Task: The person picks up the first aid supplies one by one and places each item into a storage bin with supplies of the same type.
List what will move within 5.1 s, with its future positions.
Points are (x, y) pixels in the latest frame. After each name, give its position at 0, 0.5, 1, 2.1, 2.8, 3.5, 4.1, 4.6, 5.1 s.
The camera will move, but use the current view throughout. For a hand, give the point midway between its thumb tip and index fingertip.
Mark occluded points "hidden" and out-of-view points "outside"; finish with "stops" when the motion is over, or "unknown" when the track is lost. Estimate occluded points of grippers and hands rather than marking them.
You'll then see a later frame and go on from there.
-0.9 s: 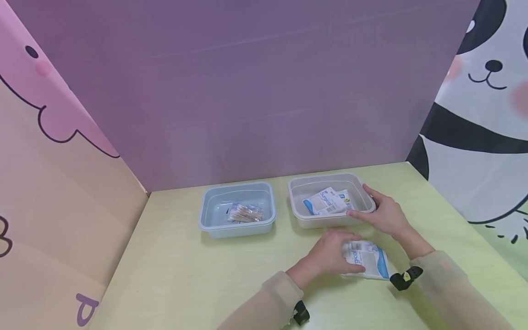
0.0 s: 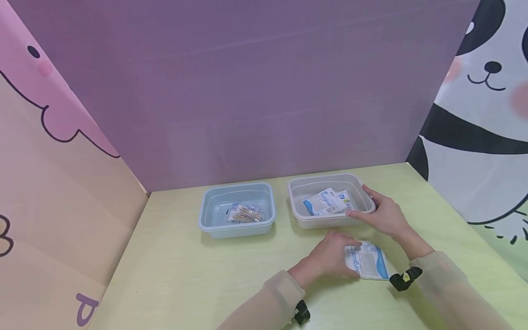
white and blue surgical dressing packet: (365, 260) (364, 265) (363, 263) (360, 247) (350, 231) (340, 217) (335, 207) (331, 199) (330, 195)
left hand: (366, 257) (365, 262) (363, 260) (360, 243) (351, 231) (341, 217) (336, 208) (333, 201) (332, 198)

